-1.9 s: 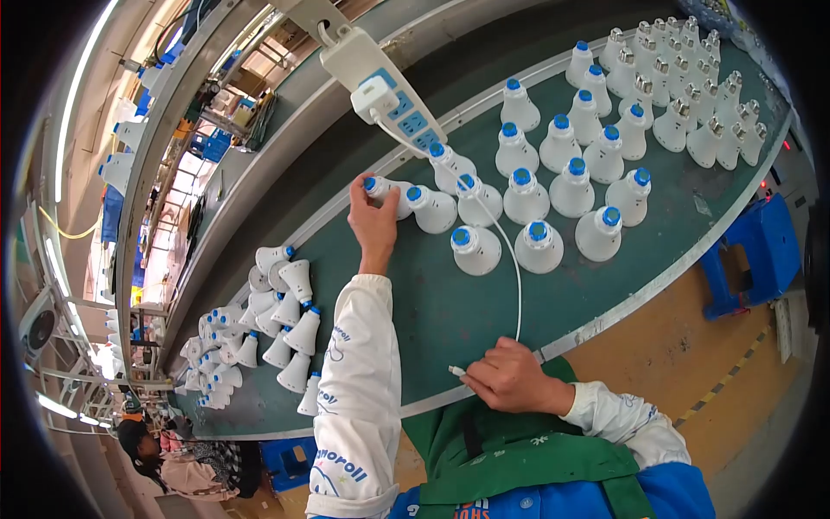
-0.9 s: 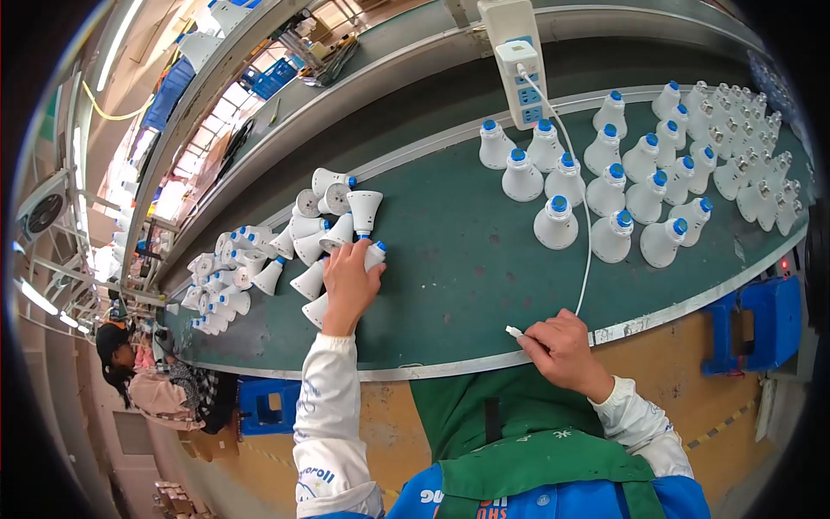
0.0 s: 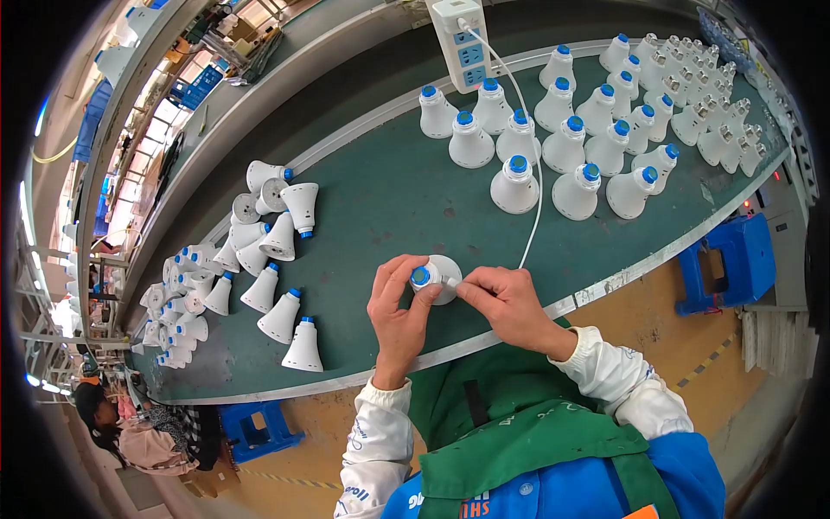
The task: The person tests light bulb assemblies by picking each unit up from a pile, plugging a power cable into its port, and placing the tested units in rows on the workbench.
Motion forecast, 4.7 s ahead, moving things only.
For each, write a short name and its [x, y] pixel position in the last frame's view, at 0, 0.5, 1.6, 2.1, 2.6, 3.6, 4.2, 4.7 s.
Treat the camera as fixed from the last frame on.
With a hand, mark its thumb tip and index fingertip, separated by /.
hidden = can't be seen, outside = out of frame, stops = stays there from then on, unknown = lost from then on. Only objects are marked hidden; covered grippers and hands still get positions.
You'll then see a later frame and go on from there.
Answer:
white power cable: [538, 169] [535, 155] [554, 178] [560, 186] [561, 187] [551, 169] [550, 172] [541, 167]
white bulb with blue cap: [437, 278] [430, 273] [438, 278] [438, 276] [437, 274] [466, 178] stops
white bulb with blue cap: [303, 346] [303, 346] [303, 346] [303, 346] [303, 346] [311, 349] [419, 306] [439, 286]
left hand: [436, 284]/[422, 260] [429, 285]/[421, 256] [440, 282]/[423, 255] [437, 283]/[420, 256] [435, 283]/[417, 255] [311, 305]/[300, 298] [421, 322]/[404, 282] [433, 305]/[426, 271]
right hand: [461, 286]/[465, 293] [449, 283]/[452, 288] [487, 289]/[494, 295] [500, 297]/[508, 302] [504, 303]/[511, 304] [500, 305]/[508, 307] [497, 299]/[505, 304] [469, 290]/[473, 292]

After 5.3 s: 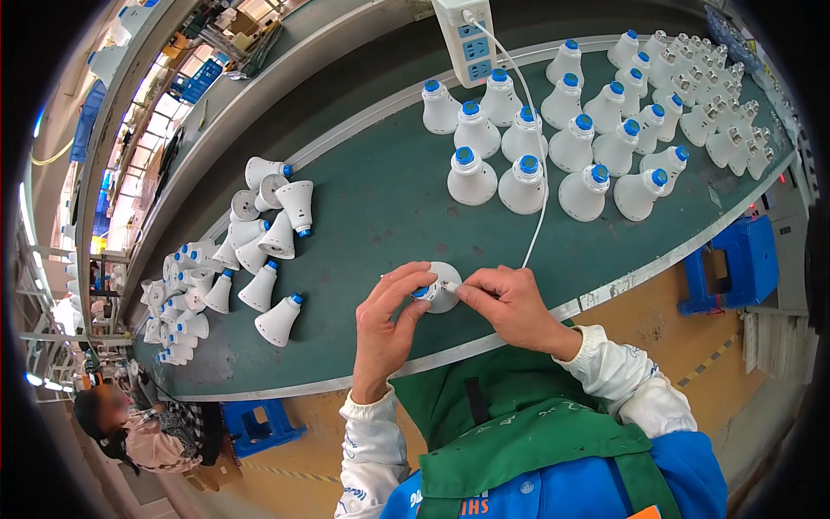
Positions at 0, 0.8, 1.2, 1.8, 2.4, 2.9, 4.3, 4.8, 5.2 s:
right hand: [460, 292]/[466, 298] [457, 297]/[458, 300] [456, 300]/[458, 305] [457, 301]/[459, 305] [454, 298]/[457, 308] [449, 300]/[453, 306] [460, 301]/[468, 302] [453, 310]/[462, 312] [453, 311]/[463, 314]

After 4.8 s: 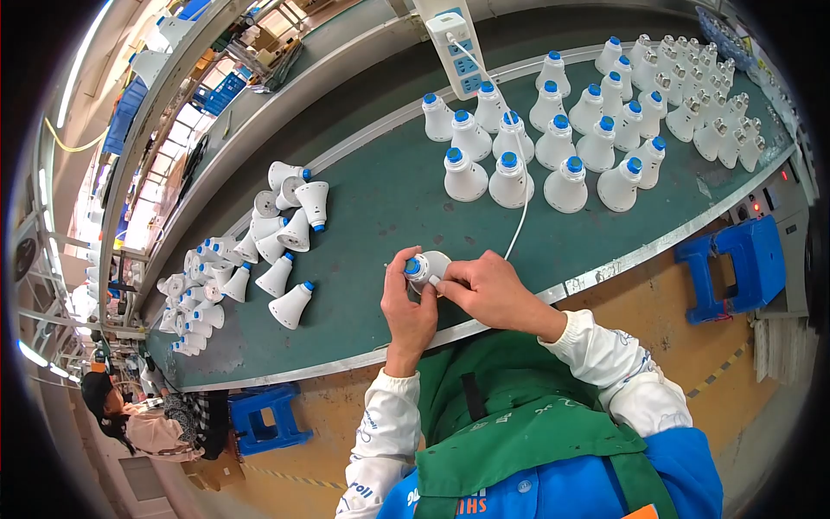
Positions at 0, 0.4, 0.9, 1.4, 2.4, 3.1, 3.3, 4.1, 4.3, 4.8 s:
white power cable: [520, 149] [524, 155] [544, 167] [539, 164] [526, 146] [522, 143] [522, 143] [518, 138] stops
white bulb with blue cap: [427, 270] [427, 271] [431, 270] [393, 193] [425, 139] stops
white bulb with blue cap: [290, 305] [290, 305] [290, 305] [290, 305] [293, 294] [420, 272] stops
left hand: [431, 281]/[414, 251] [430, 282]/[415, 252] [434, 279]/[413, 250] [396, 200]/[370, 174] [307, 297]/[297, 275] [413, 282]/[409, 250] stops
right hand: [442, 286]/[452, 290] [443, 288]/[453, 293] [513, 288]/[524, 294] [519, 281]/[533, 288] [509, 286]/[512, 276] [448, 275]/[461, 279] [441, 269]/[452, 273] [432, 271]/[442, 278] [430, 273]/[440, 281] [428, 277]/[437, 285]

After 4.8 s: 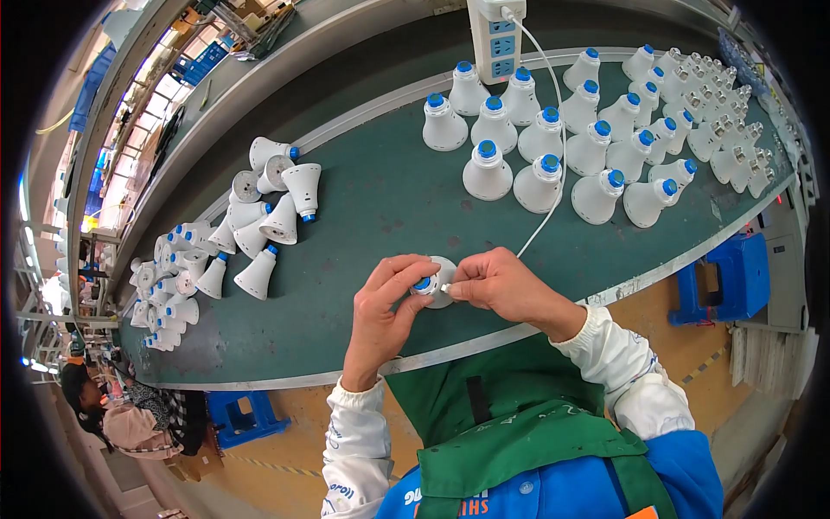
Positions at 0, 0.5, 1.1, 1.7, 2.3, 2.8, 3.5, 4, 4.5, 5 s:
white power cable: [563, 140] [565, 146] [568, 154] [567, 156] [574, 172] [568, 171] [563, 158] [564, 161] [563, 164] [571, 180]
white bulb with blue cap: [436, 282] [440, 290] [448, 292] [445, 294] [452, 298] [444, 290] [435, 283] [439, 287] [436, 288] [440, 295]
left hand: [427, 296]/[433, 266] [427, 299]/[430, 264] [441, 290]/[421, 256] [438, 297]/[424, 261] [442, 297]/[426, 261] [432, 299]/[430, 264] [431, 292]/[411, 245] [434, 297]/[431, 253] [430, 294]/[433, 257] [445, 297]/[437, 260]
right hand: [449, 290]/[457, 299] [450, 284]/[458, 291] [470, 295]/[472, 293] [455, 297]/[459, 296] [499, 277]/[500, 273] [487, 286]/[488, 282] [446, 308]/[454, 312] [445, 312]/[457, 314] [443, 310]/[456, 315] [493, 332]/[512, 340]

